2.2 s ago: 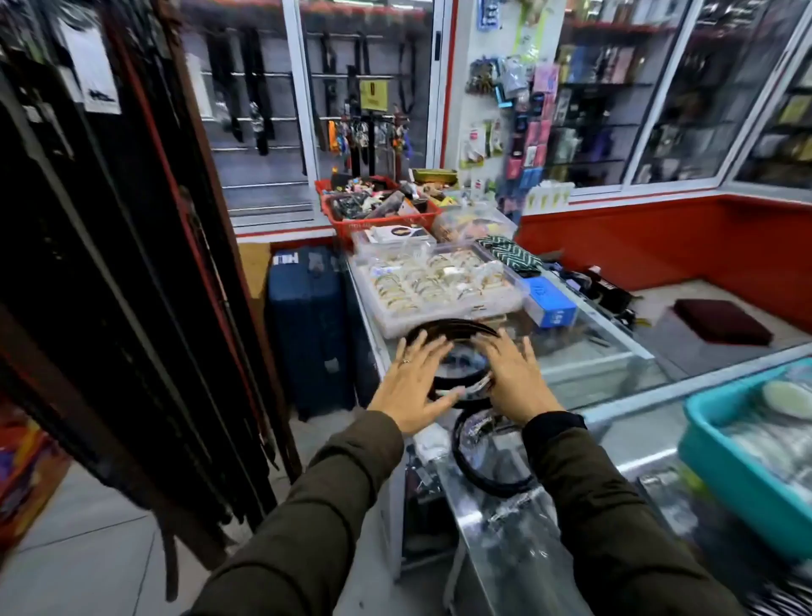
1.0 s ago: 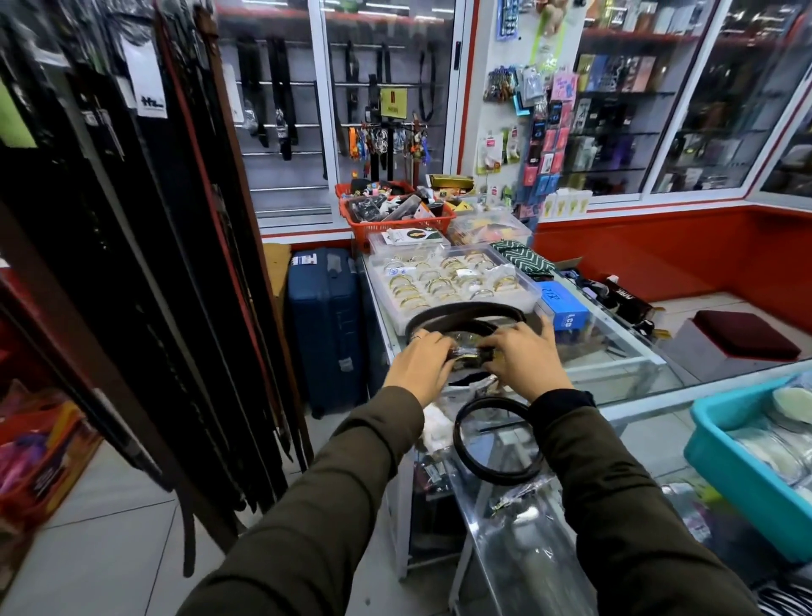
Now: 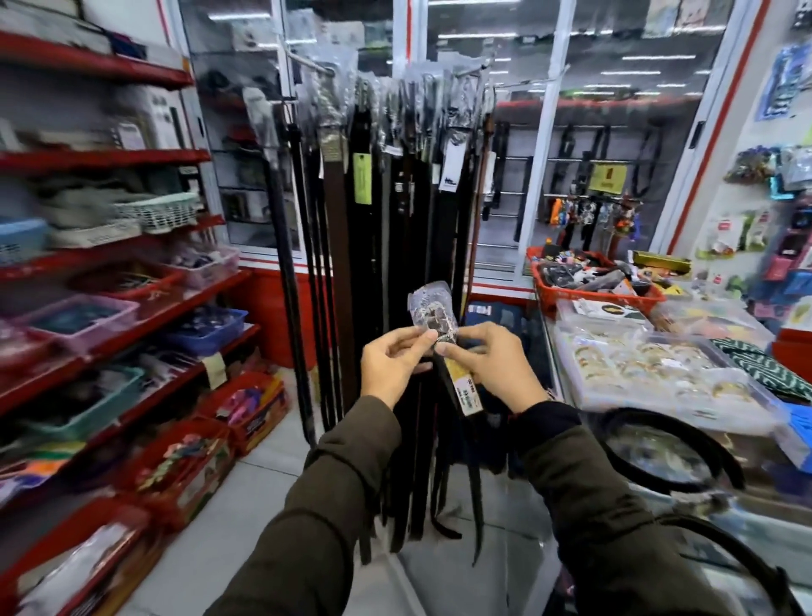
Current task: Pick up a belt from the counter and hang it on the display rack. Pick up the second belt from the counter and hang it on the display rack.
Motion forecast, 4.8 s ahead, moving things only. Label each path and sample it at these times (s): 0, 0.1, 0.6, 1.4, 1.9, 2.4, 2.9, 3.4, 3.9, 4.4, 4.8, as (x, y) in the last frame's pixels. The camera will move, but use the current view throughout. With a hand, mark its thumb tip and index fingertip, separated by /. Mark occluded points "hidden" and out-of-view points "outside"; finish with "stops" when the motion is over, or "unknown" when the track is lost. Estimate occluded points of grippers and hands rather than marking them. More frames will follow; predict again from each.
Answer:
dark belt with plastic-wrapped buckle: (457, 413) (444, 415) (358, 391) (308, 264) (314, 261) (318, 284) stops
dark brown belt with silver buckle: (726, 559) (726, 559) (726, 559) (726, 559) (726, 559) (726, 559) (726, 559) (726, 559) (726, 559) (701, 579) (592, 525)
left hand: (430, 335)/(427, 331) (420, 326)/(417, 322) (355, 269)/(354, 259) (278, 101)/(284, 100) (288, 105)/(298, 110) (306, 156)/(295, 132) (409, 293)/(401, 258) (543, 425)/(542, 387) (681, 615)/(691, 568) (633, 577)/(655, 579) (559, 471)/(559, 478)
right hand: (437, 345)/(442, 338) (425, 337)/(430, 328) (373, 280)/(375, 264) (299, 102)/(305, 96) (307, 105)/(313, 101) (355, 159)/(352, 133) (440, 280)/(448, 244) (595, 428)/(604, 391) outside/(723, 615) outside/(681, 608) (571, 510)/(586, 506)

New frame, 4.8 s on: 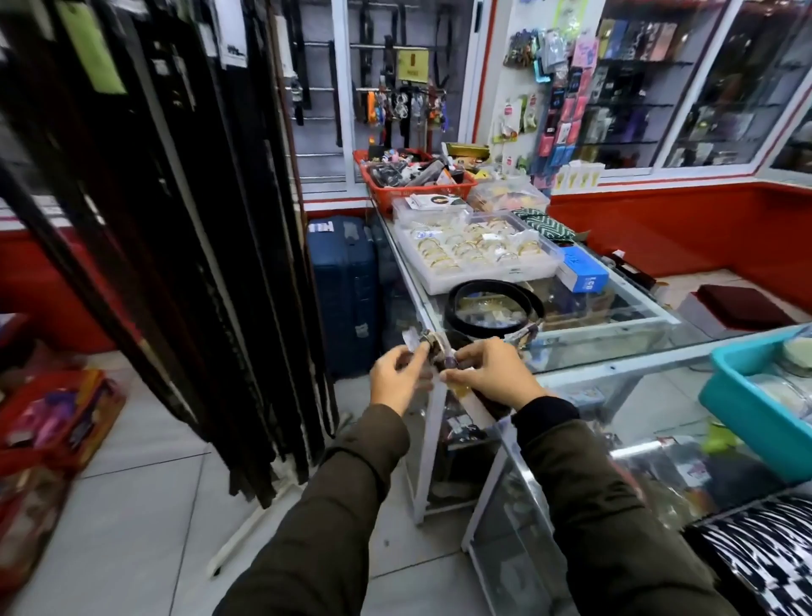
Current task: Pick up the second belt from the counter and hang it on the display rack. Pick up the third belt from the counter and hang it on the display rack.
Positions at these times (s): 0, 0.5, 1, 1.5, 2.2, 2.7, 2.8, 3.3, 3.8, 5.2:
dark brown belt with silver buckle: (459, 381) (359, 354) (266, 346) (111, 240) (48, 184) (90, 201) (105, 218) stops
black belt with tagged buckle: (494, 309) (494, 309) (494, 309) (494, 309) (494, 309) (494, 309) (494, 309) (494, 309) (494, 309) (448, 322)
left hand: (426, 350)/(427, 355) (330, 295)/(329, 291) (205, 179)/(206, 172) outside outside outside outside (273, 186)/(247, 133) (432, 271)/(426, 243) (412, 301)/(401, 305)
right hand: (442, 376)/(452, 369) (340, 318)/(349, 305) (223, 196)/(233, 184) outside outside outside outside (307, 172)/(307, 138) (474, 272)/(470, 252) (430, 314)/(437, 316)

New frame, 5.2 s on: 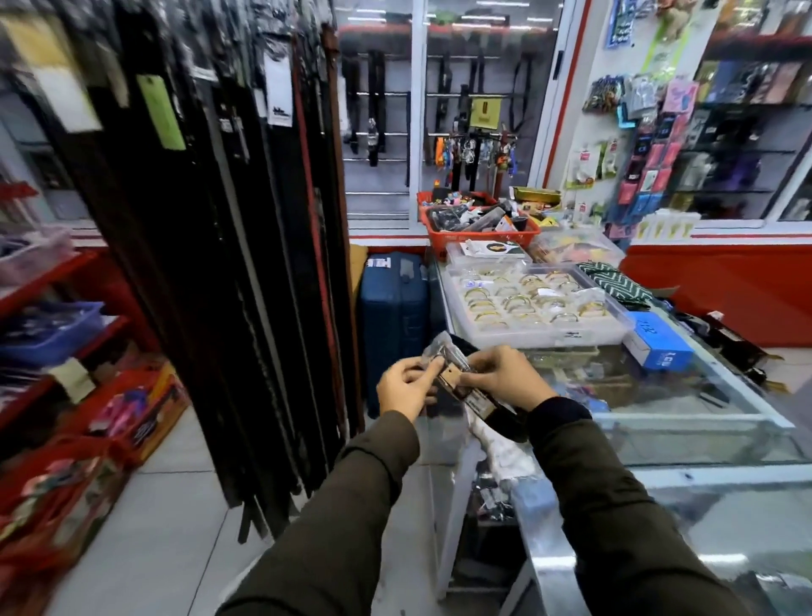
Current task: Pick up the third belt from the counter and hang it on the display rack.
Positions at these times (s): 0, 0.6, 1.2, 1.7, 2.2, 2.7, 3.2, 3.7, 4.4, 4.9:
black belt with tagged buckle: (477, 391) (365, 379) (307, 310) (327, 194) (328, 190) (322, 198) (303, 202) stops
left hand: (439, 362)/(428, 365) (352, 265)/(351, 265) (271, 152)/(266, 146) outside outside outside (277, 71)/(251, 2) (222, 71)/outside (35, 76)/outside (66, 88)/outside
right hand: (455, 382)/(462, 386) (379, 300)/(377, 290) (302, 174)/(310, 145) outside outside (331, 32)/(323, 3) (295, 89)/(307, 22) (265, 83)/(289, 20) (90, 122)/(63, 45) (100, 124)/(74, 44)

